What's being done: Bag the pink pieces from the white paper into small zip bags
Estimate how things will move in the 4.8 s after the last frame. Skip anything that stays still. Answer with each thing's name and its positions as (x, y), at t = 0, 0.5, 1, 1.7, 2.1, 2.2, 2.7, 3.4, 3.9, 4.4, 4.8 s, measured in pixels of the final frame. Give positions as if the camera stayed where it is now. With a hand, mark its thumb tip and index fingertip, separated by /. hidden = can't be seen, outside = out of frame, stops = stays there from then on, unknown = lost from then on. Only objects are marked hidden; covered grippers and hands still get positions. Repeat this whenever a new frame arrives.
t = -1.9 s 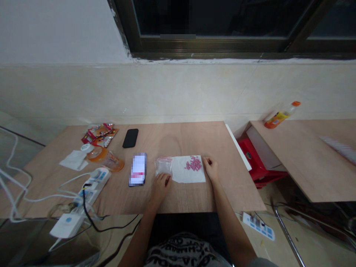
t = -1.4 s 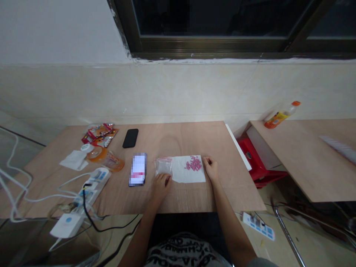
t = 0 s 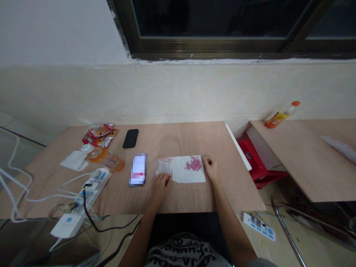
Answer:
small clear zip bag: (164, 166) (164, 166) (164, 166) (165, 165) (165, 164) (165, 164) (165, 164) (181, 167) (183, 169) (185, 171) (185, 171)
left hand: (170, 178)/(171, 179) (170, 178)/(171, 179) (170, 178)/(171, 179) (168, 165)/(161, 162) (169, 161)/(160, 158) (169, 161)/(160, 158) (169, 161)/(160, 157) (188, 171)/(182, 161) (188, 172)/(184, 164) (189, 173)/(189, 169) (189, 173)/(188, 172)
right hand: (204, 158)/(202, 161) (204, 158)/(202, 161) (204, 158)/(202, 161) (204, 158)/(202, 161) (204, 158)/(202, 161) (204, 158)/(202, 161) (204, 158)/(202, 161) (204, 158)/(202, 161) (200, 158)/(199, 157) (198, 158)/(196, 158) (195, 160)/(194, 162)

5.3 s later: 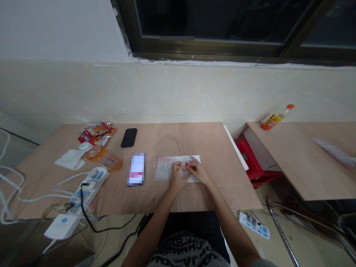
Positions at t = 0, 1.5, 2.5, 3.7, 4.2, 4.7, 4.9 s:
left hand: (188, 174)/(186, 172) (185, 169)/(187, 170) stops
right hand: (187, 167)/(186, 170) (190, 160)/(189, 162) (189, 163)/(189, 164) (182, 224)/(178, 224) (183, 224)/(181, 224) (193, 170)/(192, 169) (188, 161)/(188, 163)

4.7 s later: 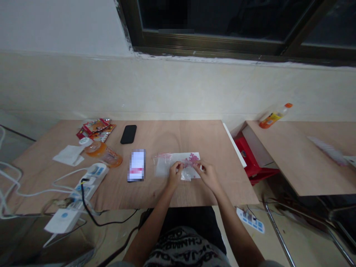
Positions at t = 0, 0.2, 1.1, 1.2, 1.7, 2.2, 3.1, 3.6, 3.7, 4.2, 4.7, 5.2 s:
right hand: (193, 166)/(191, 165) (188, 158)/(188, 160) (195, 176)/(194, 175) (195, 177)/(194, 176) (197, 164)/(195, 165) (188, 159)/(187, 162) (198, 166)/(199, 168) (198, 168)/(198, 168) (198, 167)/(198, 168) (190, 157)/(190, 159) (190, 158)/(189, 160) (199, 166)/(199, 166)

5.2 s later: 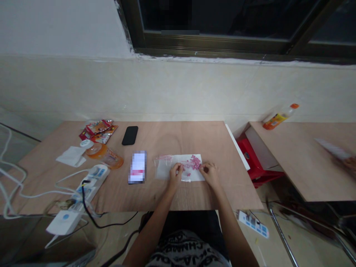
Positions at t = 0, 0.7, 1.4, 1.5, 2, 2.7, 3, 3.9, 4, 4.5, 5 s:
right hand: (200, 168)/(200, 168) (199, 168)/(199, 168) (200, 168)/(200, 167) (200, 168)/(200, 168) (192, 160)/(192, 161) (197, 162)/(196, 163) (197, 169)/(198, 169) (197, 165)/(196, 166) (196, 163)/(196, 164) (190, 161)/(189, 162) (200, 164)/(199, 165)

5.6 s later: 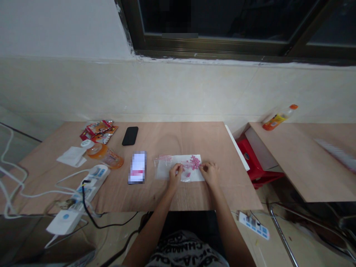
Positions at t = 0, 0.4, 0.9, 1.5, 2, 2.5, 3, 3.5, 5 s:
right hand: (200, 166)/(201, 167) (200, 166)/(201, 167) (195, 161)/(195, 163) (190, 162)/(190, 164) (194, 162)/(193, 163) (202, 165)/(202, 167) (200, 164)/(200, 165) unknown

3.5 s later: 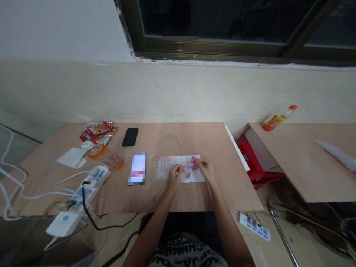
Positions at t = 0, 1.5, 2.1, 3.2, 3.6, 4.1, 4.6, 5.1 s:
small clear zip bag: (188, 173) (188, 173) (188, 175) (187, 177) (186, 177) (188, 176) (188, 158) (177, 144)

